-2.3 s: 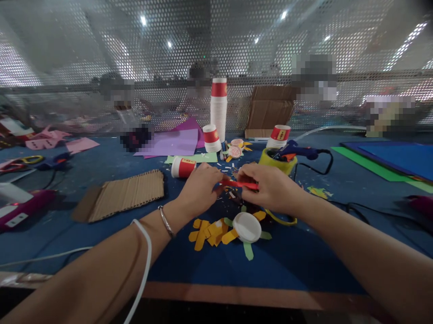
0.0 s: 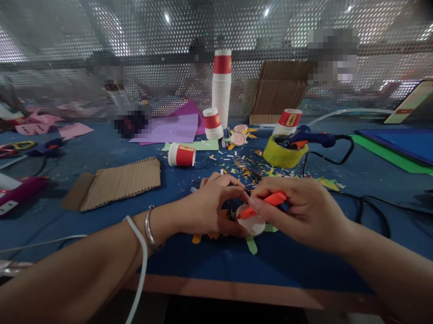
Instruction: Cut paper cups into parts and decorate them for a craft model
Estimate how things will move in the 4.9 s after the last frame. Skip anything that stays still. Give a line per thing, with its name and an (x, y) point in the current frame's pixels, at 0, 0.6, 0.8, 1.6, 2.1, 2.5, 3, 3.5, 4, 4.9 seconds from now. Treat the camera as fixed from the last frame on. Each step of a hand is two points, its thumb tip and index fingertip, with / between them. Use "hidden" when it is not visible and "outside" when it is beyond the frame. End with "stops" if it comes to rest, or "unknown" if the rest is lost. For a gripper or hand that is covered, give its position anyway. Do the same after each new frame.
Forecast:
orange marker pen: (262, 205) (267, 204) (270, 206) (265, 207) (268, 201) (266, 203) (270, 206) (273, 202) (272, 197) (265, 201)
right hand: (252, 200)/(254, 213) (255, 200)/(261, 212) (256, 202)/(264, 213) (251, 198)/(258, 218) (256, 192)/(265, 211) (256, 195)/(265, 212) (258, 197)/(269, 217) (261, 193)/(276, 212) (263, 187)/(274, 206) (257, 193)/(264, 209)

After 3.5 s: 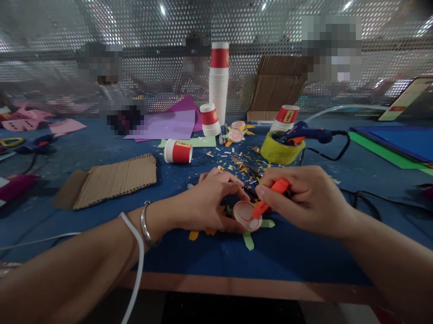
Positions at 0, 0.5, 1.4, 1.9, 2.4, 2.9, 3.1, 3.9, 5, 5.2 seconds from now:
right hand: (258, 189)/(273, 207) (259, 183)/(271, 202) (254, 189)/(261, 205) (253, 189)/(261, 206) (255, 188)/(265, 207) (258, 190)/(273, 211) (257, 188)/(268, 207) (257, 189)/(271, 209) (258, 186)/(269, 204) (259, 188)/(272, 206)

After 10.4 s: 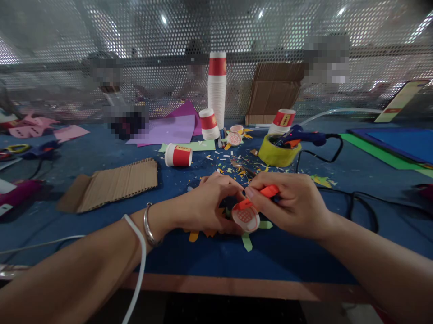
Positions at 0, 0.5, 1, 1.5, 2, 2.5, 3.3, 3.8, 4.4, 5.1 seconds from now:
orange marker pen: (258, 198) (263, 194) (261, 196) (265, 198) (260, 204) (261, 203) (264, 205) (269, 202) (270, 204) (268, 197)
right hand: (250, 190)/(259, 206) (254, 187)/(263, 203) (253, 190)/(263, 204) (255, 190)/(265, 207) (250, 196)/(261, 215) (253, 193)/(264, 213) (254, 195)/(273, 215) (258, 191)/(272, 212) (259, 195)/(276, 215) (258, 189)/(271, 207)

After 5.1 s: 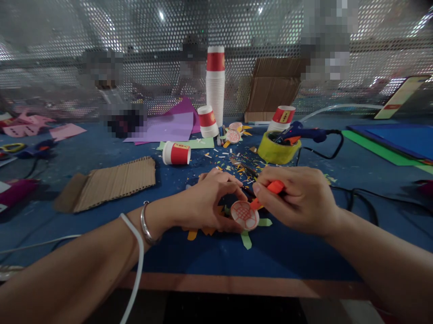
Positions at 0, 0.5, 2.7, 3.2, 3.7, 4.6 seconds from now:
orange marker pen: (267, 194) (267, 193) (259, 194) (259, 193) (259, 194) (258, 199)

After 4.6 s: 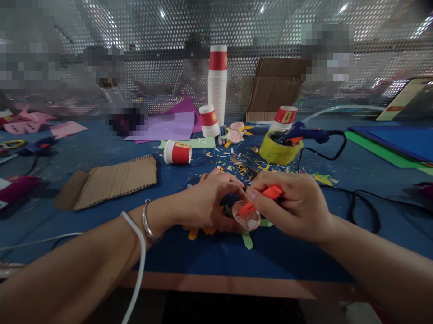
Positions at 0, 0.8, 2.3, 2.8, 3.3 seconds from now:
right hand: (252, 189)/(267, 210) (253, 190)/(267, 209) (253, 193)/(268, 215) (255, 195)/(270, 215) (257, 197)/(271, 215)

